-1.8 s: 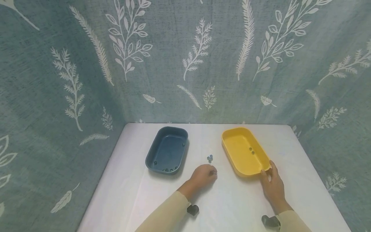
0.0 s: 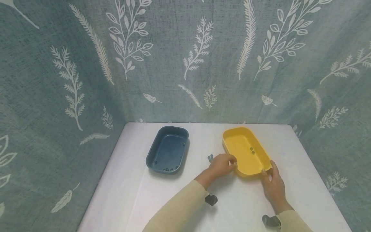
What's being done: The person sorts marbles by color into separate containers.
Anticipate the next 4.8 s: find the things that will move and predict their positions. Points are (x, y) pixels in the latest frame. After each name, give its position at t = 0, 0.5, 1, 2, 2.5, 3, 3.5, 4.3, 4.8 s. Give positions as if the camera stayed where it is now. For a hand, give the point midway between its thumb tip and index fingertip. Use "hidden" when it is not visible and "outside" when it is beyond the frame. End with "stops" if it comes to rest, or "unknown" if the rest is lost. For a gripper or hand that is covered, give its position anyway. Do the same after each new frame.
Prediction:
small green glass marble: (235, 163) (239, 164) (261, 168) stops
left hand: (231, 163) (234, 165) (234, 167) (216, 162) (206, 157) (204, 156) (204, 156) (204, 157) (210, 156)

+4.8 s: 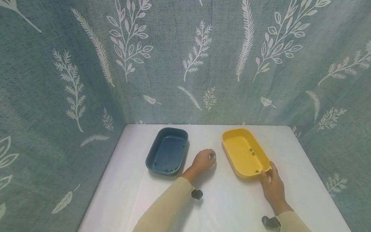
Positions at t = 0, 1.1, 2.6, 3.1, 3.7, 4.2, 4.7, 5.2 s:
small green glass marble: (214, 157) (229, 160) (256, 167) stops
left hand: (210, 157) (225, 160) (231, 163) (222, 161) (208, 161) (206, 159) (206, 155) (207, 155)

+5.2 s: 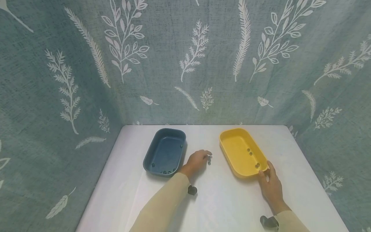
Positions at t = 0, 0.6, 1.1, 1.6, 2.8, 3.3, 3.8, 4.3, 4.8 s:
small green glass marble: (209, 157) (208, 157) (207, 156) (206, 155) (207, 159) (212, 160) (219, 159) (224, 160) (226, 161)
left hand: (205, 155) (205, 156) (204, 156) (202, 155) (203, 157) (209, 158) (215, 158) (221, 158) (222, 160)

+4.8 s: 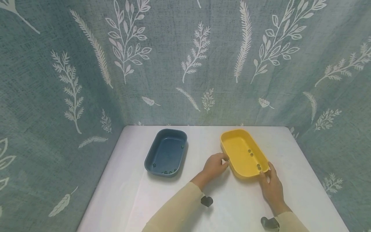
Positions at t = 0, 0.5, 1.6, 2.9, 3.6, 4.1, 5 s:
small green glass marble: (227, 160) (232, 161) (258, 168) stops
left hand: (223, 160) (227, 160) (228, 160) (214, 165) (209, 164) (206, 163) (206, 163)

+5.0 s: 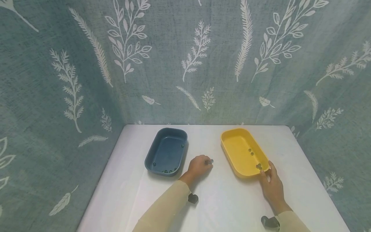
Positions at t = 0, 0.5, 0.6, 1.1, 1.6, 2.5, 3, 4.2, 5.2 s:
small green glass marble: (209, 162) (209, 162) (209, 162) (216, 160) (222, 157) (231, 155) (232, 156) (244, 171) (244, 171)
left hand: (206, 163) (206, 162) (207, 161) (211, 159) (217, 155) (226, 155) (226, 155) (211, 161) (208, 162)

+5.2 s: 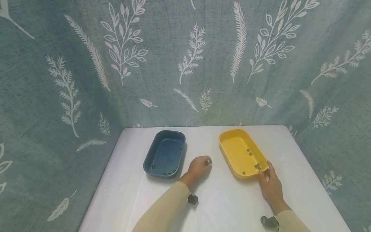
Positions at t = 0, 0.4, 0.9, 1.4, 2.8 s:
small green glass marble: (210, 162) (210, 162) (210, 163) (212, 163) (230, 165)
left hand: (206, 163) (206, 163) (206, 163) (208, 163) (227, 164)

